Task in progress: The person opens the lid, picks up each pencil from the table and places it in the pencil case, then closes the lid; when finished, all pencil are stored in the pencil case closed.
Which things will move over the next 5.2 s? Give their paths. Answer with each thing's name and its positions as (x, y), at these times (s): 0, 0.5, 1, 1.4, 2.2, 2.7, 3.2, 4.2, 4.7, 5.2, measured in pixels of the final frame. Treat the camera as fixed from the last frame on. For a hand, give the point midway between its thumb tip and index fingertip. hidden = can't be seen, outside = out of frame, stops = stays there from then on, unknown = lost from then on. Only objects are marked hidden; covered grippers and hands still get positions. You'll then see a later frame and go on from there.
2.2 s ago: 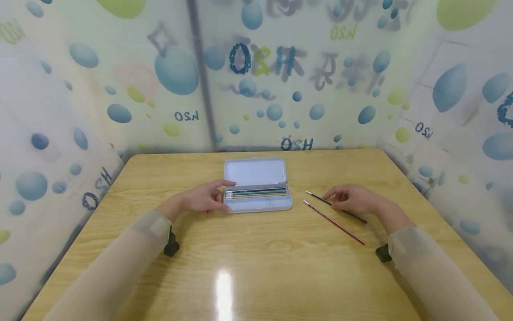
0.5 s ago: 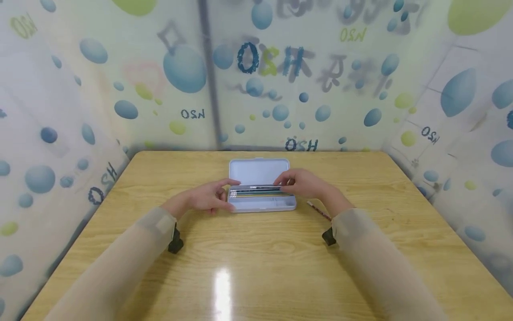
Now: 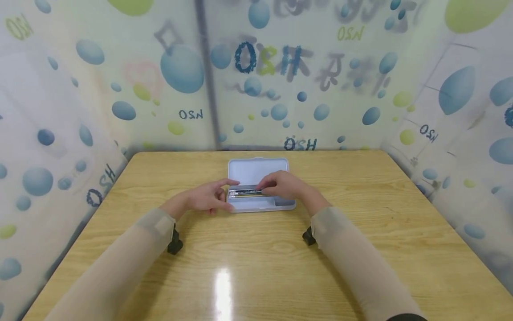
red pencil: (335, 221) (335, 221) (335, 221) (335, 221) (335, 221) (343, 224) (342, 223) (338, 218) (334, 214) (329, 197)
right hand: (256, 192) (252, 192) (266, 189) (296, 192) (323, 214) (324, 216) (324, 215) (323, 212) (324, 212) (322, 196)

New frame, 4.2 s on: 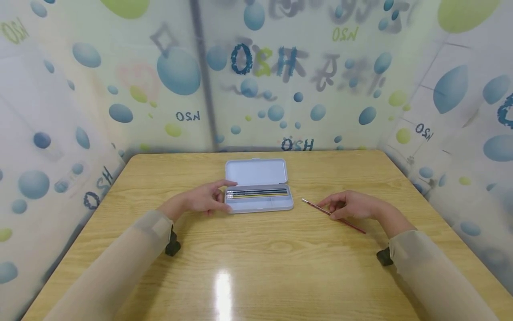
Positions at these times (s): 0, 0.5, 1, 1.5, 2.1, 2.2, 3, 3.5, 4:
red pencil: (333, 217) (330, 213) (325, 196) (298, 185) (263, 188) (258, 189) stops
right hand: (320, 212) (321, 212) (319, 195) (291, 187) (257, 190) (254, 190) (249, 190) (269, 185) (280, 185)

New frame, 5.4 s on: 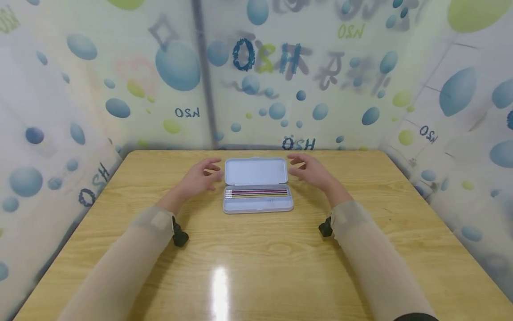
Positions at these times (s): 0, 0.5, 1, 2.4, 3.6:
pale blue hinged pencil case: (257, 185) (258, 186) (258, 185) (259, 195) (259, 197)
left hand: (218, 166) (223, 164) (222, 163) (226, 180) (228, 195)
right hand: (284, 163) (280, 164) (281, 162) (284, 178) (281, 192)

